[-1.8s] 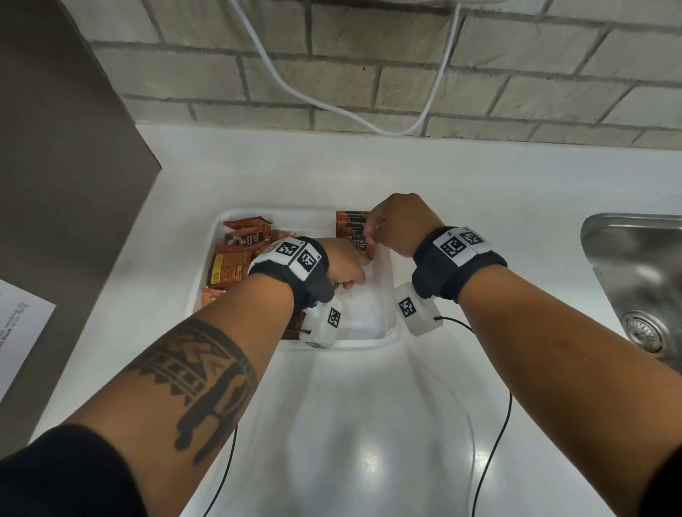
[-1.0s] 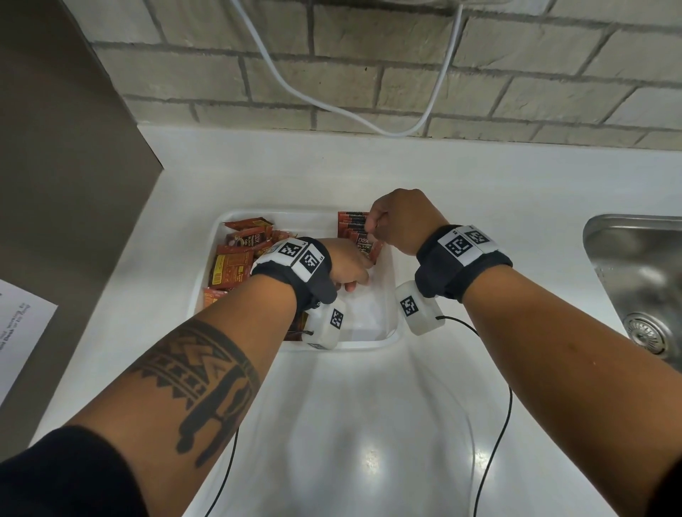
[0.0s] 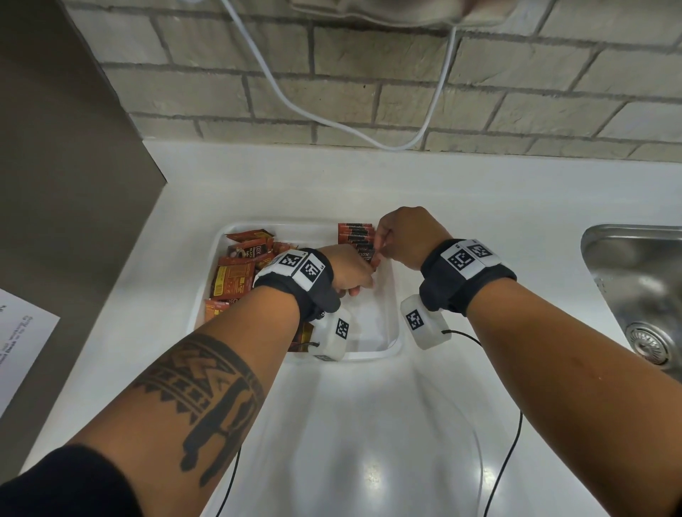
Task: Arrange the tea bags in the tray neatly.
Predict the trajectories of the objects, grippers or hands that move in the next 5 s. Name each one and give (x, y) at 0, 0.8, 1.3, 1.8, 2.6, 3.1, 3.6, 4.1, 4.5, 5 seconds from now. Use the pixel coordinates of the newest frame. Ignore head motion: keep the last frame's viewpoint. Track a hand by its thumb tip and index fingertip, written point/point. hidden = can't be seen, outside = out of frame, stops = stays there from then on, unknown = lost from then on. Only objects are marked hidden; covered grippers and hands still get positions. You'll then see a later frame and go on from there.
bunch of orange tea bags: hidden hidden hidden (296, 279) (306, 283) (266, 317) (297, 297) (304, 230) (276, 232) (259, 216)
left hand: (368, 281)/(365, 281) (366, 285)/(363, 287) (287, 263)/(297, 264) (262, 267)/(277, 258) (262, 267)/(282, 262) (258, 259)/(276, 255) (279, 233)/(279, 239) (303, 212)/(324, 221) (263, 225)/(277, 214) (261, 221)/(258, 210)
right hand: (384, 247)/(379, 250) (381, 247)/(377, 248) (341, 281)/(352, 283) (304, 280)/(297, 262) (307, 289)/(316, 288) (266, 334)/(267, 308) (298, 301)/(297, 271) (303, 227)/(312, 200) (298, 230)/(309, 223) (270, 239)/(284, 241)

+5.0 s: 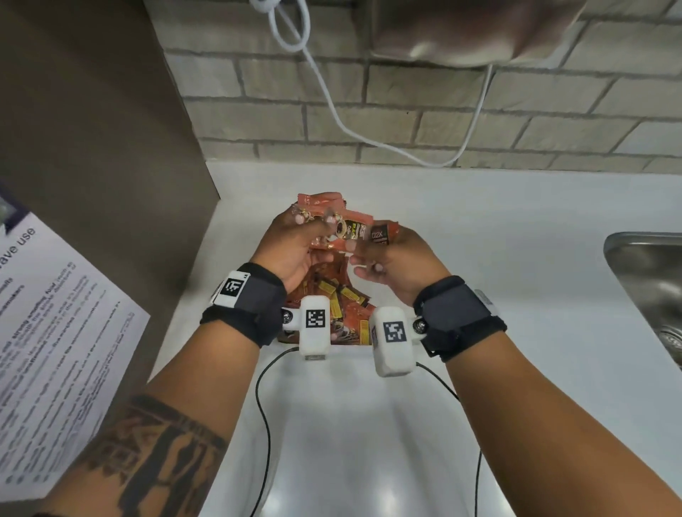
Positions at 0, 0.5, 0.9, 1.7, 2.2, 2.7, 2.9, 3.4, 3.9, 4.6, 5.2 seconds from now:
bunch of orange tea bags: (336, 223) (335, 229) (344, 222) (361, 217) (347, 222) (400, 224) (401, 234) (373, 259) (390, 267) (383, 259) (374, 244)
left hand: (336, 227)/(336, 217) (330, 228)/(338, 218) (343, 229)/(347, 221) (342, 227)/(342, 216) (336, 227)/(335, 215) (320, 215)/(323, 208) (332, 216)/(335, 207) (370, 242)/(380, 218) (398, 285)/(422, 226) (382, 274)/(406, 224) (391, 233)/(401, 221)
right hand: (347, 242)/(354, 244) (397, 215)/(387, 199) (355, 236)/(365, 217) (374, 229)/(370, 205) (368, 227)/(372, 207) (393, 231)/(384, 199) (387, 212)/(379, 199) (387, 229)/(352, 251) (372, 257)/(364, 248) (377, 248)/(368, 247) (373, 241)/(382, 211)

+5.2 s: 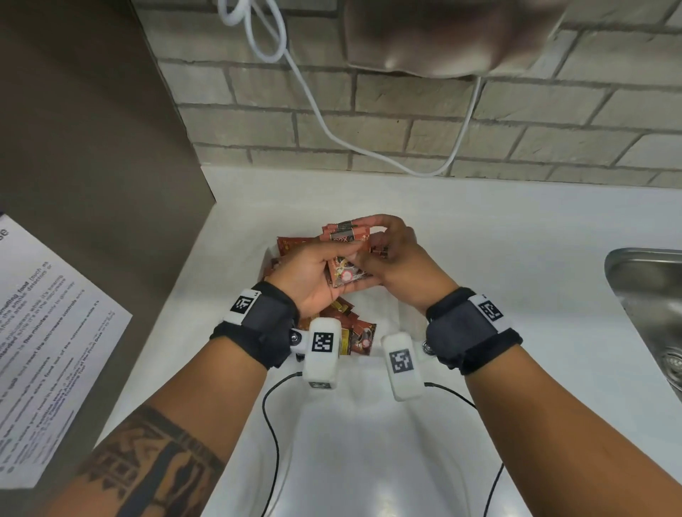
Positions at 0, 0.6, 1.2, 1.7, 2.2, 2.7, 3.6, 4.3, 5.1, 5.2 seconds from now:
bunch of orange tea bags: (347, 254) (349, 227) (379, 314) (381, 313) (383, 311) (378, 267) (348, 248) (391, 306) (391, 301) (388, 298)
orange tea bag: hidden (379, 243) (395, 276) (395, 273) (395, 271) (401, 278) (401, 278) hidden hidden hidden
orange tea bag: hidden hidden hidden hidden hidden (380, 252) (390, 256) (395, 277) stops
left hand: (363, 244)/(377, 232) (377, 232)/(374, 229) (396, 313)/(386, 318) (398, 308)/(390, 313) (400, 306)/(391, 313) (402, 273)/(388, 276) (369, 270)/(352, 270) (403, 316)/(378, 320) (388, 315)/(378, 316) (386, 311)/(380, 312)
right hand: (344, 251)/(358, 221) (391, 222)/(383, 223) (406, 261)/(398, 270) (406, 264)/(395, 270) (404, 264)/(395, 264) (397, 255)/(395, 253) (408, 244)/(404, 247) (408, 264)/(404, 268) (420, 253)/(411, 261) (419, 255)/(409, 261)

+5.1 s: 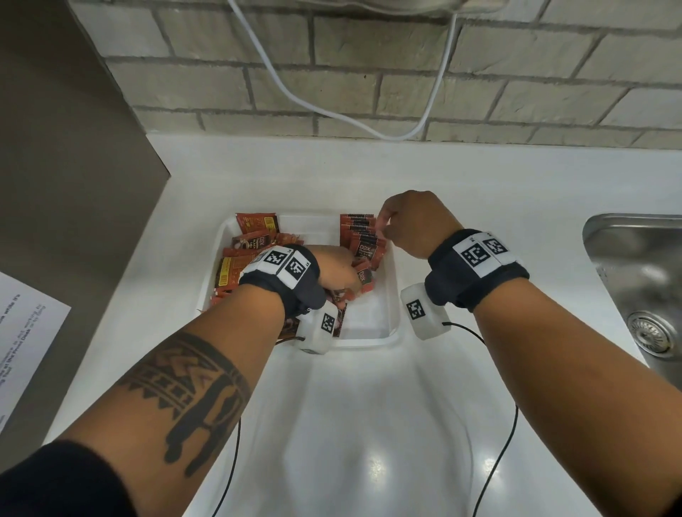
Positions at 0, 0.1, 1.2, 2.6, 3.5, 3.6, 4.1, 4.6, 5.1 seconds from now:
bunch of orange tea bags: (361, 279) (357, 276) (361, 284) (364, 281) (363, 282) (363, 282) (345, 228) (356, 284) (366, 278)
orange tea bag: hidden hidden hidden hidden hidden hidden (357, 229) (365, 257) (368, 254)
left hand: (358, 294)/(348, 295) (355, 290)/(350, 291) (373, 292)/(360, 296) (376, 289)/(363, 291) (376, 286)/(363, 288) (376, 286)/(364, 287) (372, 250)/(367, 246) (359, 301)/(341, 304) (370, 297)/(364, 297)
right hand: (390, 226)/(381, 235) (388, 228)/(378, 235) (379, 236)/(379, 246) (386, 241)/(376, 243) (381, 244)/(373, 248) (381, 243)/(374, 246) (369, 226)/(370, 227) (383, 241)/(377, 248) (387, 241)/(381, 250)

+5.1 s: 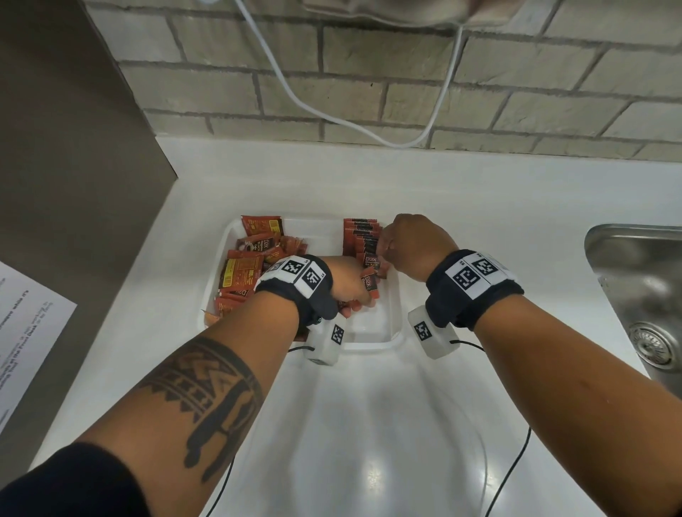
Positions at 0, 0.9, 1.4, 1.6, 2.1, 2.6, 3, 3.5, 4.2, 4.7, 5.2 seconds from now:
bunch of orange tea bags: (369, 282) (369, 282) (371, 282) (372, 283) (364, 239) (372, 264) (373, 266) (371, 261) stops
left hand: (372, 301)/(366, 302) (375, 297)/(365, 299) (379, 298)/(367, 300) (382, 299)/(370, 300) (372, 267)/(377, 253) (370, 301)/(355, 311) (367, 305)/(377, 291) (370, 298)/(366, 296) (372, 297)/(367, 299) (377, 299)/(368, 301) (269, 267)/(280, 261)
right hand: (391, 246)/(384, 255) (388, 248)/(379, 251) (390, 251)/(382, 253) (394, 247)/(384, 253) (380, 234)/(386, 232) (388, 252)/(385, 258) (386, 257)/(379, 265) (386, 255)/(382, 259) (385, 253)/(381, 256) (386, 254)/(384, 253) (319, 303)/(331, 300)

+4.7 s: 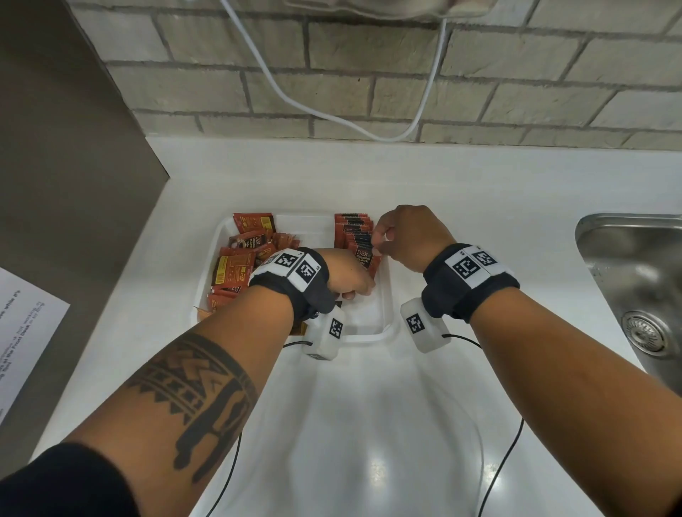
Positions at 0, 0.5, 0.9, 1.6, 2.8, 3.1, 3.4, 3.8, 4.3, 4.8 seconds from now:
handful of orange tea bags: hidden hidden (286, 277) (285, 278) (287, 248) (269, 250) (256, 241) (248, 242) (260, 257) (255, 233)
orange tea bag with yellow label: hidden hidden hidden hidden (291, 303) (291, 303) (293, 305) (305, 290) (294, 244) (293, 229)
left hand: (369, 292)/(361, 294) (260, 262)/(271, 257) (275, 293)/(296, 249) (278, 292)/(300, 263) (287, 224)/(301, 229) (274, 247)/(285, 234) (267, 241)/(279, 233) (256, 244)/(276, 226) (278, 237)/(290, 238) (273, 223)/(284, 223)
right hand: (376, 247)/(374, 246) (311, 297)/(323, 294) (288, 293)/(303, 276) (279, 298)/(301, 294) (300, 232)/(305, 217) (301, 249)/(318, 267) (290, 295)/(311, 293) (313, 283)/(322, 286) (309, 238)/(314, 227) (315, 253)/(300, 242)

